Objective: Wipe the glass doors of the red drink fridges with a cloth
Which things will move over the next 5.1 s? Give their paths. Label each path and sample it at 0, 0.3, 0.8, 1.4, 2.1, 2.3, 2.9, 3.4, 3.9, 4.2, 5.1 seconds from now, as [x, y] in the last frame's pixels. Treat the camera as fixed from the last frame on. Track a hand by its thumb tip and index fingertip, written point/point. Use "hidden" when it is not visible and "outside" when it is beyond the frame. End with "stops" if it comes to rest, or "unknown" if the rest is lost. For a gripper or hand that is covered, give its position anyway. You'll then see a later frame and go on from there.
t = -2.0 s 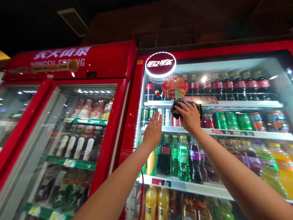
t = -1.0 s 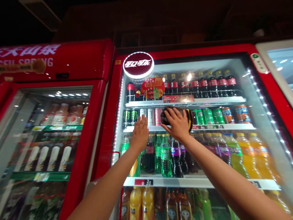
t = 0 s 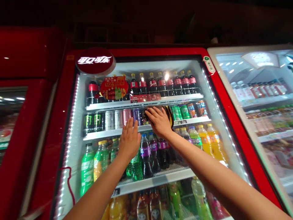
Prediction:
dark grey and yellow cloth: [159, 117] [169, 115] [173, 115] [168, 115] [190, 106] [187, 116] [193, 108] [202, 106] [212, 103] [218, 102] [229, 99]
left hand: [139, 134]/[138, 120] [140, 133]/[140, 122] [140, 134]/[140, 120] [144, 133]/[149, 120] [162, 128]/[162, 117] [165, 126]/[166, 115] [175, 124]/[177, 113] [185, 125]/[186, 113] [194, 124]/[197, 111] [204, 123]/[204, 112] [209, 122]/[207, 113]
right hand: [150, 119]/[145, 111] [159, 116]/[154, 108] [162, 114]/[160, 104] [159, 116]/[155, 107] [179, 106]/[175, 98] [178, 116]/[173, 107] [184, 109]/[179, 101] [195, 106]/[189, 98] [202, 103]/[197, 94] [211, 103]/[202, 96] [220, 99]/[214, 90]

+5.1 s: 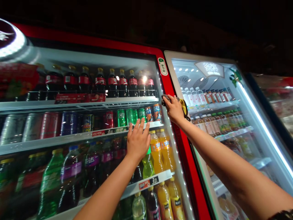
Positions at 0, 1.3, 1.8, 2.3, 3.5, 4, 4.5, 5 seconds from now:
dark grey and yellow cloth: [176, 108] [167, 126] [154, 125] [142, 121] [104, 139] [93, 144] [69, 148] [67, 143]
left hand: [150, 134]/[150, 123] [134, 152]/[136, 135] [122, 157]/[123, 138] [110, 163]/[106, 142] [61, 179]/[71, 157] [47, 189]/[55, 164] [42, 182]/[46, 157] [92, 146]/[89, 133]
right hand: [168, 107]/[163, 97] [159, 131]/[148, 125] [145, 129]/[135, 122] [130, 123]/[124, 113] [91, 147]/[80, 138] [80, 155]/[66, 146] [47, 149]/[57, 134] [83, 152]/[83, 150]

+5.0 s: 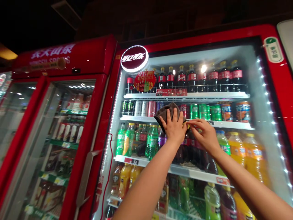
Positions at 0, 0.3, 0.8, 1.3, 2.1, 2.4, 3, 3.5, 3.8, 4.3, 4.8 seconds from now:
dark grey and yellow cloth: [170, 117] [166, 113] [158, 116] [158, 125] [140, 120] [151, 126] [132, 121] [127, 122] [133, 115] [115, 116] [108, 122]
left hand: [186, 124]/[183, 113] [179, 122]/[176, 109] [171, 122]/[167, 111] [171, 129]/[168, 117] [153, 124]/[150, 113] [160, 134]/[160, 122] [142, 124]/[139, 114] [138, 124]/[134, 114] [141, 119]/[140, 109] [123, 120]/[123, 110] [115, 126]/[114, 117]
right hand: [191, 126]/[187, 125] [191, 139]/[186, 137] [181, 156]/[174, 146] [179, 170]/[169, 165] [180, 170]/[169, 166] [174, 166]/[166, 163] [145, 155]/[141, 154] stops

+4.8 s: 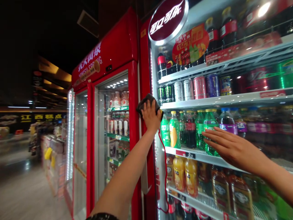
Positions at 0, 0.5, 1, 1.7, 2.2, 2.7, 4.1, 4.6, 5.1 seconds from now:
dark grey and yellow cloth: [149, 109] [149, 106] [155, 116] [168, 120] [178, 114] [190, 107] [224, 116] [220, 102] [232, 105]
left hand: [158, 112]/[154, 103] [158, 106]/[152, 98] [164, 117]/[158, 107] [180, 125]/[179, 112] [193, 119]/[189, 104] [206, 114]/[203, 97] [245, 128]/[246, 104] [240, 112]/[233, 88] [251, 118]/[257, 91]
right hand: [215, 146]/[203, 143] [215, 146]/[204, 142] [214, 146]/[203, 143] [235, 161]/[223, 156] [246, 165]/[235, 160] [248, 164]/[242, 162] outside outside outside

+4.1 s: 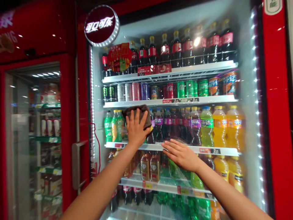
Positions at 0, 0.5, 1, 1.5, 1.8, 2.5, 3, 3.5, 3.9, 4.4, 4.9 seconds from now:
dark grey and yellow cloth: [137, 120] [134, 110] [140, 112] [157, 112] [187, 128] [183, 107] [192, 113] [219, 110] [246, 116] [265, 111] [269, 131]
left hand: [150, 127]/[148, 112] [147, 117]/[139, 101] [152, 121]/[151, 104] [169, 119]/[166, 103] [195, 144]/[203, 126] [195, 118]/[195, 100] [203, 124]/[205, 105] [231, 127]/[240, 106] [255, 137]/[273, 115] [277, 131]/outside [276, 151]/outside
right hand: [169, 155]/[162, 152] [170, 155]/[162, 151] [173, 158]/[166, 153] [215, 162]/[202, 156] [219, 162]/[205, 156] [217, 162]/[206, 156] [227, 166]/[217, 161] [260, 181]/[244, 174] [260, 182]/[244, 172] [257, 182]/[246, 171] [260, 181]/[245, 172]

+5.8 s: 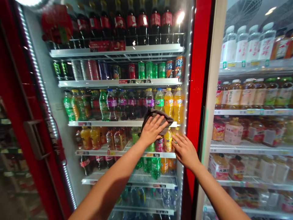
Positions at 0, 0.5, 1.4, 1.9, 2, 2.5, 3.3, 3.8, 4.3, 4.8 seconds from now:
dark grey and yellow cloth: [157, 123] [145, 124] [124, 123] [116, 121] [100, 116] [85, 124] [91, 110] [82, 120] [58, 128] [47, 121]
left hand: [160, 134]/[167, 121] [148, 137]/[153, 122] [130, 135]/[131, 120] [123, 131]/[122, 116] [115, 125]/[107, 110] [101, 128]/[89, 115] [102, 119]/[96, 104] [94, 130]/[88, 114] [75, 132]/[60, 119] [62, 124]/[47, 112]
right hand: [176, 149]/[170, 142] [157, 156]/[152, 143] [140, 158]/[138, 145] [139, 158]/[135, 145] [136, 158]/[135, 146] [120, 158]/[118, 149] [106, 160]/[105, 150] [93, 160]/[90, 151] [91, 158]/[84, 147] [93, 158]/[85, 147]

